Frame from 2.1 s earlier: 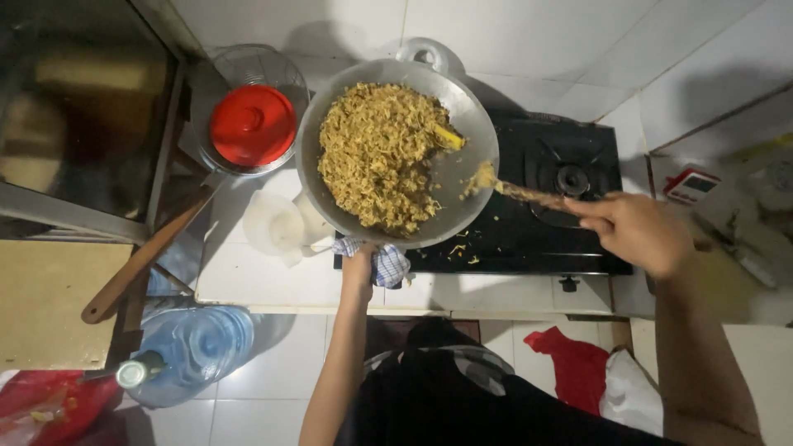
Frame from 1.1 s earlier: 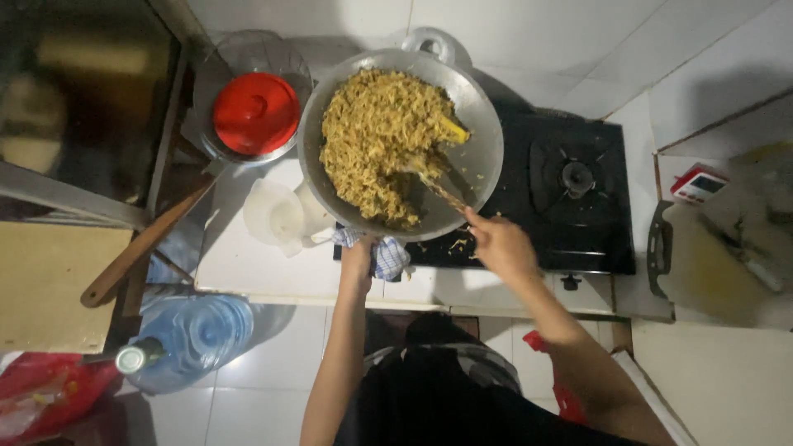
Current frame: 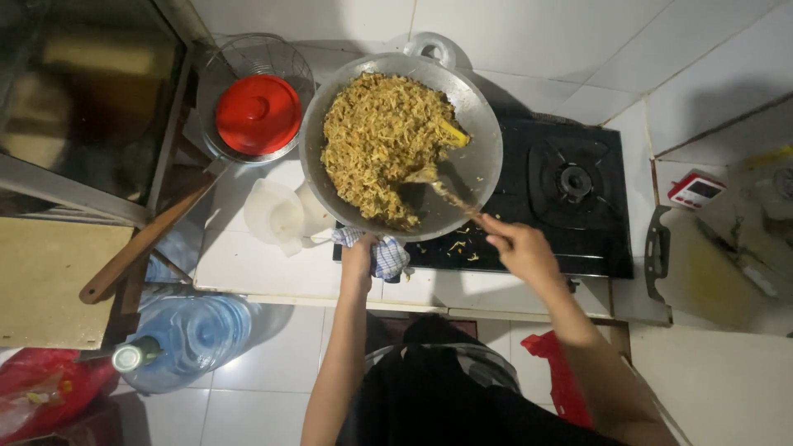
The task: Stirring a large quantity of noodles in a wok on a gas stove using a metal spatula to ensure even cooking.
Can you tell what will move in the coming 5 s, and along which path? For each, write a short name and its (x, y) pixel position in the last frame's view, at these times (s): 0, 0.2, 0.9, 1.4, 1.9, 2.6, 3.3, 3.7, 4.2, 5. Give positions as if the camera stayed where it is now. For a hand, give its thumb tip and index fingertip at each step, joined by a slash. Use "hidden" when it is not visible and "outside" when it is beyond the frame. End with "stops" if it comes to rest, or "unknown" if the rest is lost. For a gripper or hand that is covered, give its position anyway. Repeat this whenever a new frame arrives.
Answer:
metal spatula with wooden handle: (468, 211) (485, 221) (475, 208) (486, 225) (472, 208) (486, 161) (468, 165) (496, 178) (451, 152) (486, 173)
right hand: (491, 244)/(483, 217) (519, 260)/(503, 230) (493, 211)/(481, 236) (528, 234)/(507, 261) (475, 234)/(478, 229) (487, 114)/(496, 156) (472, 153)/(466, 161) (507, 168)/(495, 172) (454, 172)/(447, 171) (477, 151)/(492, 178)

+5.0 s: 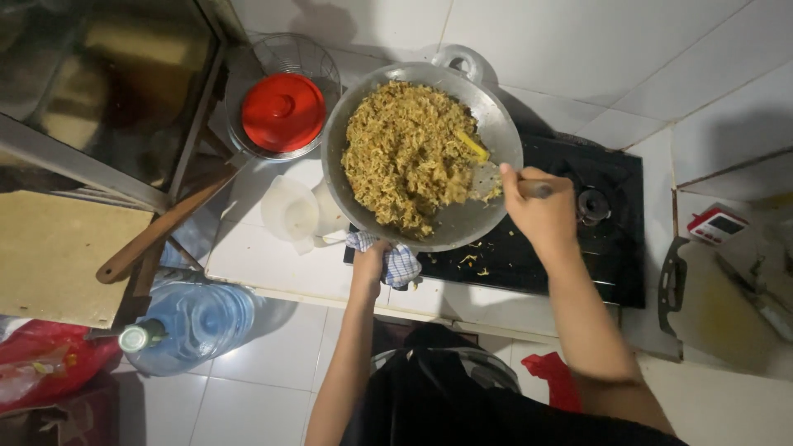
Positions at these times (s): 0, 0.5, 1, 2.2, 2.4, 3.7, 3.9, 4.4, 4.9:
metal spatula with wooden handle: (511, 188) (505, 196) (506, 210) (472, 209) (477, 204) (485, 207) (500, 191) (445, 131) (426, 194)
pile of fried noodles: (408, 154) (409, 153) (409, 153) (411, 153) (409, 153) (416, 152) (419, 151) (414, 149) (425, 157)
right hand: (505, 166)/(516, 194) (530, 206)/(506, 190) (528, 214)/(514, 213) (506, 236)/(490, 220) (518, 232)/(502, 214) (511, 244)/(511, 221) (523, 236)/(523, 222) (437, 159)/(451, 139) (453, 223)/(439, 199)

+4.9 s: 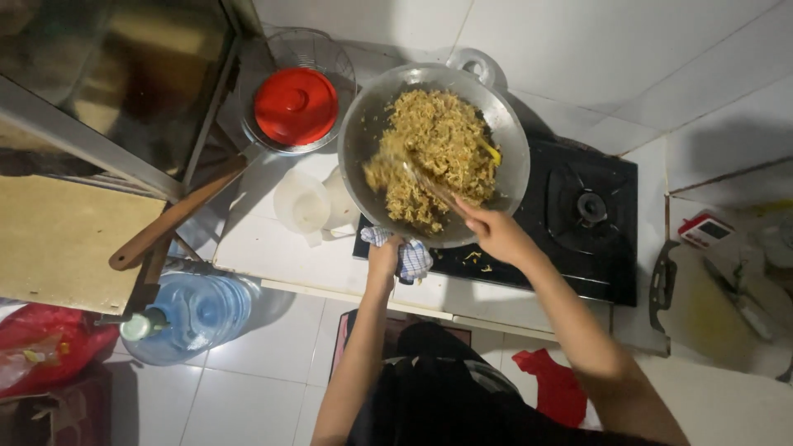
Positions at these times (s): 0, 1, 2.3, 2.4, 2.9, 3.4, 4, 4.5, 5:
metal spatula with wooden handle: (440, 193) (459, 214) (493, 198) (503, 207) (480, 232) (452, 183) (483, 197) (475, 213) (493, 240)
right hand: (465, 222)/(452, 199) (502, 234)/(485, 220) (514, 228)/(510, 207) (520, 230)/(513, 211) (516, 240)/(498, 229) (470, 205)/(448, 185) (503, 222)/(498, 206) (509, 248)/(498, 223) (529, 278)/(515, 259)

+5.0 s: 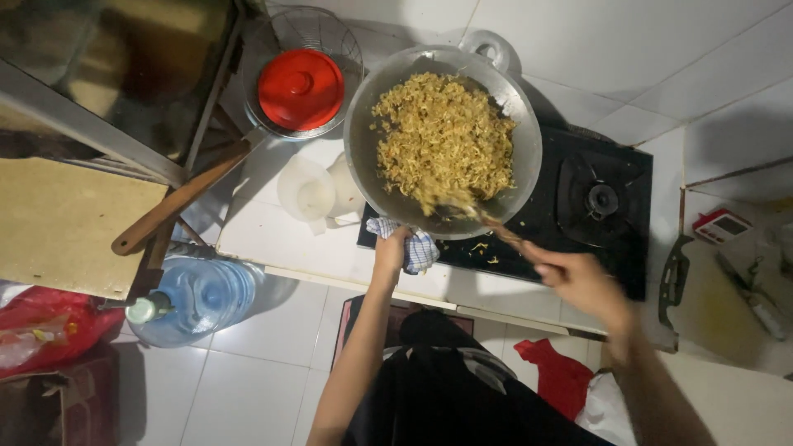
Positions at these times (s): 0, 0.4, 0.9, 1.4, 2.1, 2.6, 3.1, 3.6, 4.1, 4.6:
metal spatula with wooden handle: (504, 233) (445, 200) (500, 241) (518, 190) (498, 181) (528, 204) (532, 114) (509, 152) (511, 186) (535, 199)
right hand: (540, 273)/(527, 253) (456, 231)/(452, 206) (541, 279)/(524, 256) (542, 242)/(540, 207) (502, 221)/(502, 190) (537, 248)/(536, 213) (546, 140)/(545, 123) (523, 175)/(522, 165) (512, 214)/(511, 190) (554, 254)/(550, 225)

